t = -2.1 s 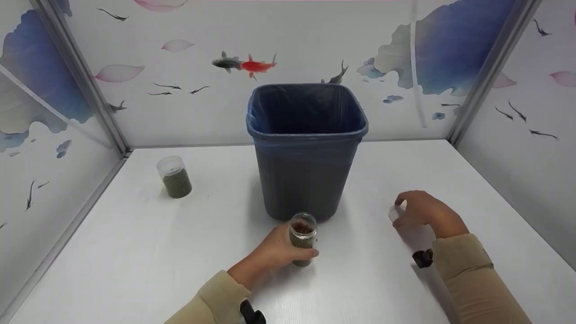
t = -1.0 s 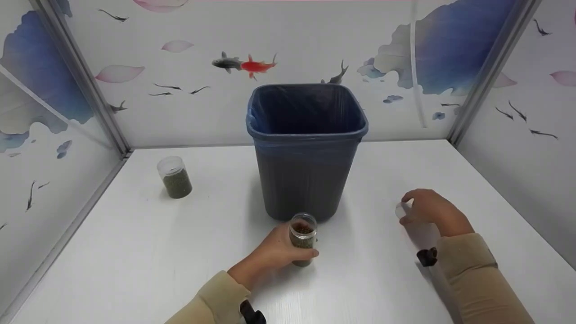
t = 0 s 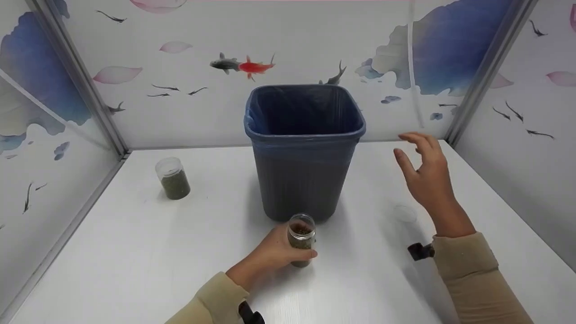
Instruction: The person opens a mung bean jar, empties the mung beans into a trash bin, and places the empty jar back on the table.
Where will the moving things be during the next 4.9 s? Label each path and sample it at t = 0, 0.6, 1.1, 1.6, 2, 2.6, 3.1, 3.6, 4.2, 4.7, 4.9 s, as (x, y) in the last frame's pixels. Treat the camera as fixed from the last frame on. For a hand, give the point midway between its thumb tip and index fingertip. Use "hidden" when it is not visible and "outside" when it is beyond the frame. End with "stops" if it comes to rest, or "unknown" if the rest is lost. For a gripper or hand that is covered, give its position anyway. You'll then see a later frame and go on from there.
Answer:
tall clear plastic jar: (301, 240) (302, 240) (300, 240) (281, 219) (244, 199) (220, 164) (218, 121) (237, 91) (254, 90) stops
left hand: (318, 243) (318, 243) (317, 244) (300, 224) (264, 201) (238, 157) (237, 110) (254, 92) (262, 98) stops
right hand: (400, 146) (341, 134) (337, 140) (345, 140) (343, 143) stops

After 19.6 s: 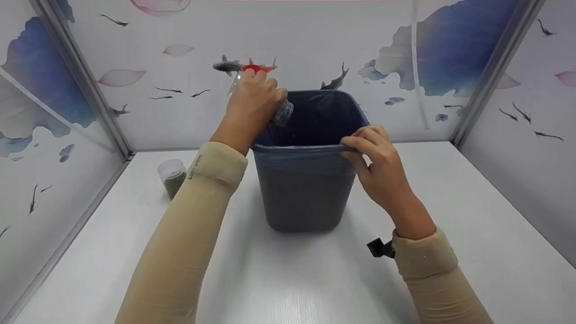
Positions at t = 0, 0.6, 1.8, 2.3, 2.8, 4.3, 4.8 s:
tall clear plastic jar: (266, 101) (268, 101) (271, 102) (278, 95) (270, 101) (221, 114) (223, 158)
left hand: (274, 101) (278, 100) (286, 105) (289, 98) (285, 103) (239, 107) (244, 148)

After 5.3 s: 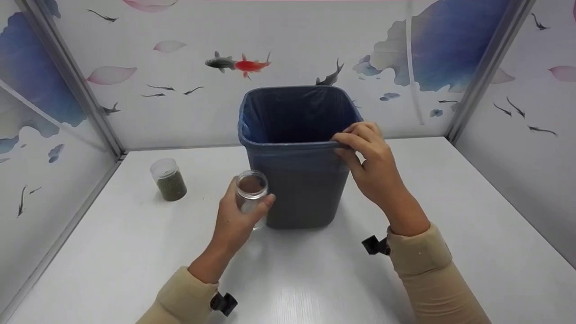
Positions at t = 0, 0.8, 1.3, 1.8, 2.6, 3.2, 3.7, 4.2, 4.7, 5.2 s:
tall clear plastic jar: (253, 197) (330, 235) (351, 229) (367, 214) (370, 208) (368, 215) stops
left hand: (270, 186) (344, 228) (363, 225) (379, 212) (383, 197) (375, 203) (351, 223) (301, 229) (243, 195) (166, 158)

